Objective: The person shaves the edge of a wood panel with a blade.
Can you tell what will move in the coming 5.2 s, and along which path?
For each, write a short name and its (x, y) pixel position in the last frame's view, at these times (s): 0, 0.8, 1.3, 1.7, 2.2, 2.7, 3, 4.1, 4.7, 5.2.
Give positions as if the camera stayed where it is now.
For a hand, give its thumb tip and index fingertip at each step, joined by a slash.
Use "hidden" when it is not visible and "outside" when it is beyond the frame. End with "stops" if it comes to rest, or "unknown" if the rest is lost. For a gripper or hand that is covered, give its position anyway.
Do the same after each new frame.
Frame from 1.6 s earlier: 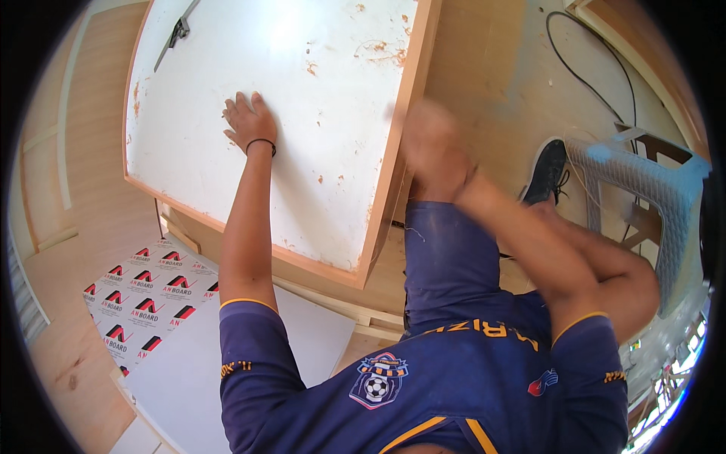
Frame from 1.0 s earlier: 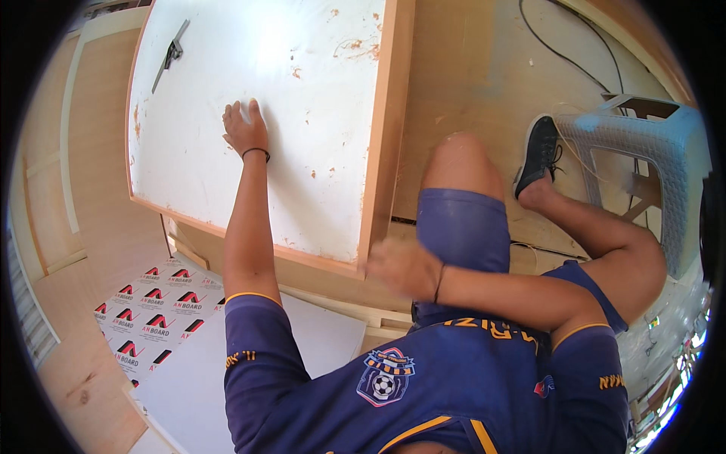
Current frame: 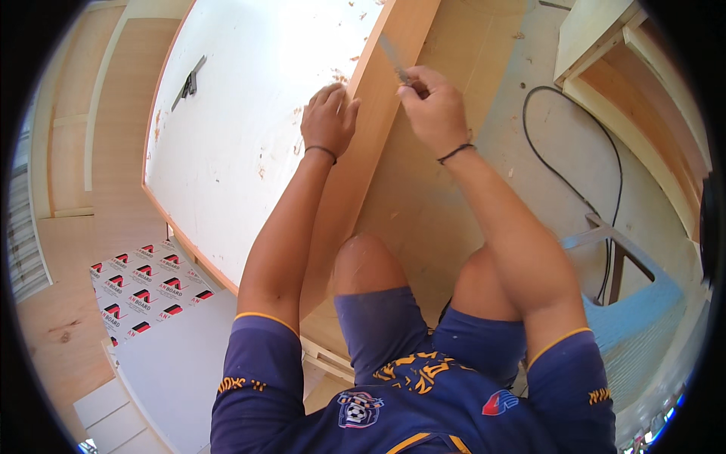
flat steel blade: (395, 60) outside (325, 170) (393, 4) outside (320, 178) outside (378, 4) outside (342, 95)
left hand: (352, 104)/(341, 92) (348, 126)/(345, 107) (319, 227)/(309, 209) (322, 226)/(311, 220) (327, 218)/(316, 220) (318, 224)/(307, 227) stops
right hand: (400, 90)/(399, 78) outside (362, 146)/(344, 140) (404, 21)/(389, 9) (417, 7)/(412, 4) (354, 158)/(336, 156) outside (395, 17)/(384, 9) outside (358, 114)/(352, 107)

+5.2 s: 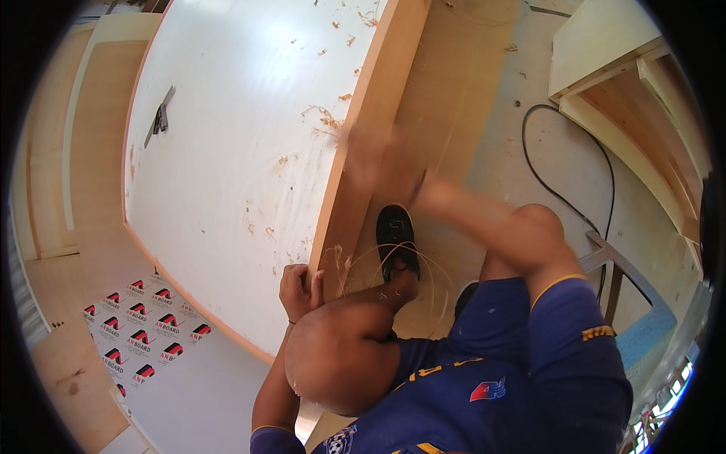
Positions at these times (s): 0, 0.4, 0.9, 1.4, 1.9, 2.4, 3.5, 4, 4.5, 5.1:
flat steel blade: (337, 134) (327, 185) (348, 136) (345, 154) (357, 128) (354, 126) (348, 114) (367, 104) (357, 102) (359, 77)
left hand: (319, 271)/(309, 270) (321, 272)/(311, 270) (322, 269)/(310, 269) (324, 267)/(310, 272) (324, 265)/(309, 279) (326, 265)/(309, 280) (317, 295)/(304, 301) (316, 294)/(303, 300) (316, 296)/(304, 300) (315, 291)/(310, 295)
right hand: (356, 156)/(348, 147) (347, 190)/(329, 178) (366, 157)/(350, 146) (362, 176)/(342, 157) (370, 156)/(351, 136) (368, 152)/(345, 133) (369, 141)/(346, 125) (375, 141)/(361, 130) (370, 138)/(348, 116) (380, 104)/(359, 86)

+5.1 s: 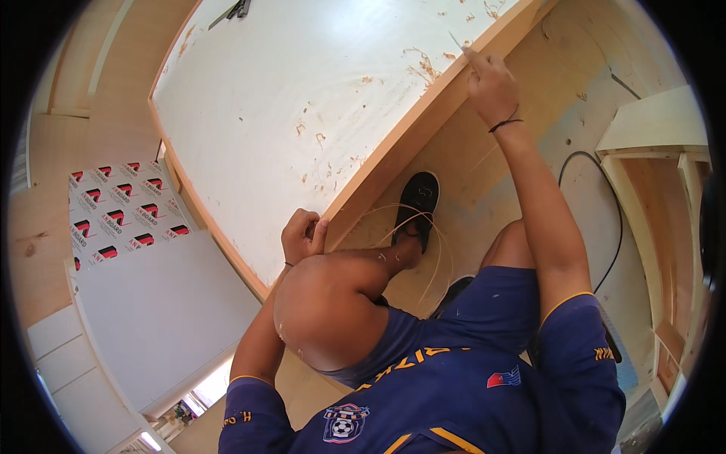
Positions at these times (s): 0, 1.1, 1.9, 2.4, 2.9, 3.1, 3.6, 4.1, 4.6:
flat steel blade: (461, 47) (403, 112) (555, 132) (639, 174) (652, 156) (605, 50) (556, 11) (522, 20) (470, 40)
left hand: (328, 219)/(319, 222) (327, 228)/(316, 223) (435, 100)/(424, 90) (494, 53)/(481, 47) (507, 37)/(498, 31) (511, 21)/(500, 17) outside stops
right hand: (468, 76)/(457, 53) (416, 132)/(398, 110) (553, 145)/(553, 127) (626, 184)/(630, 172) (647, 171)/(645, 160) (606, 64)/(601, 63) (553, 22)/(550, 18) outside (489, 54)/(477, 43)

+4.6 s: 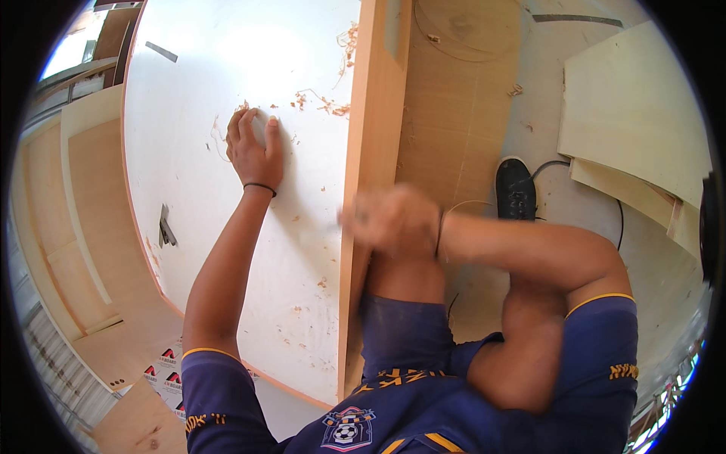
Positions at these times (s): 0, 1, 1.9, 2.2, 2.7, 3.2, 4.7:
flat steel blade: (338, 222) (342, 163) (333, 159) (331, 158) outside (362, 6) (334, 117)
right hand: (367, 220)/(347, 215) (367, 171)/(355, 161) outside (369, 158)/(340, 146) (388, 7)/outside (389, 34)/(368, 15) (365, 130)/(339, 118)

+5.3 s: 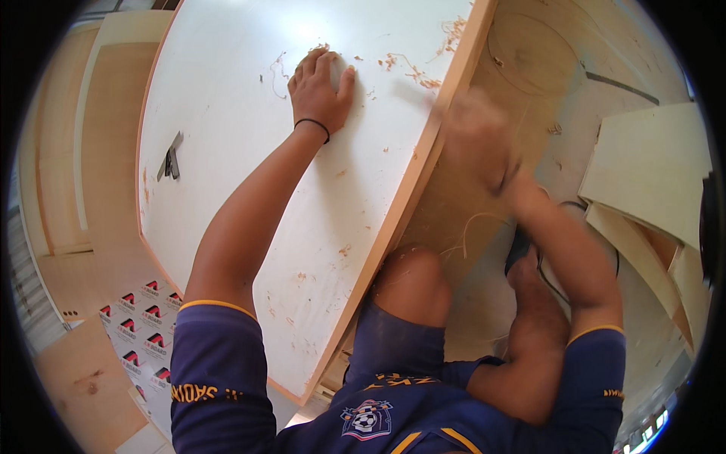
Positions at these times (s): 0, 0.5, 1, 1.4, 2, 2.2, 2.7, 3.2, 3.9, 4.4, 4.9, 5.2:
flat steel blade: (422, 100) (475, 30) (433, 139) (421, 111) (428, 111) (342, 292) (391, 192) (443, 117) (393, 207) (328, 328) (400, 190) (318, 318)
left hand: (348, 71)/(331, 55) (356, 66)/(340, 50) (345, 71)/(329, 55) (353, 72)/(336, 55) (362, 64)/(344, 47) (358, 62)/(343, 46) (357, 59)/(339, 44) (358, 58)/(340, 43) (357, 57)/(340, 39) (357, 54)/(340, 40) (347, 54)/(334, 46) (344, 54)/(332, 47)
right hand: (439, 130)/(426, 109) (490, 71)/(479, 56) (447, 146)/(432, 135) (446, 131)/(429, 115) (444, 143)/(432, 127) (366, 295)/(358, 284) (412, 217)/(390, 196) (452, 155)/(443, 136) (402, 228)/(401, 216) (355, 327)/(343, 315) (400, 211)/(397, 199) (341, 314)/(334, 307)

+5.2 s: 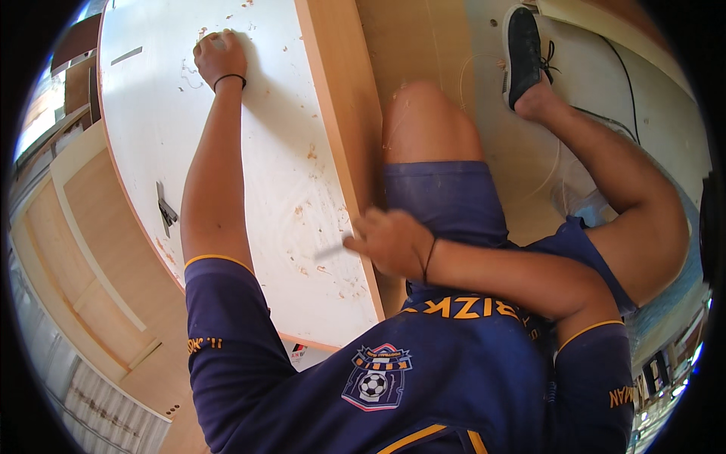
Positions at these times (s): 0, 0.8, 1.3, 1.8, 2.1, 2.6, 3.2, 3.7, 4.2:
flat steel blade: (337, 249) (348, 245) hidden hidden hidden outside outside hidden hidden
left hand: (227, 29)/(218, 34) (232, 25)/(224, 29) (349, 119)/(309, 90) outside outside outside outside (252, 6)/(244, 1) (240, 13)/(234, 7)
right hand: (359, 232)/(348, 228) (387, 246)/(375, 236) unknown

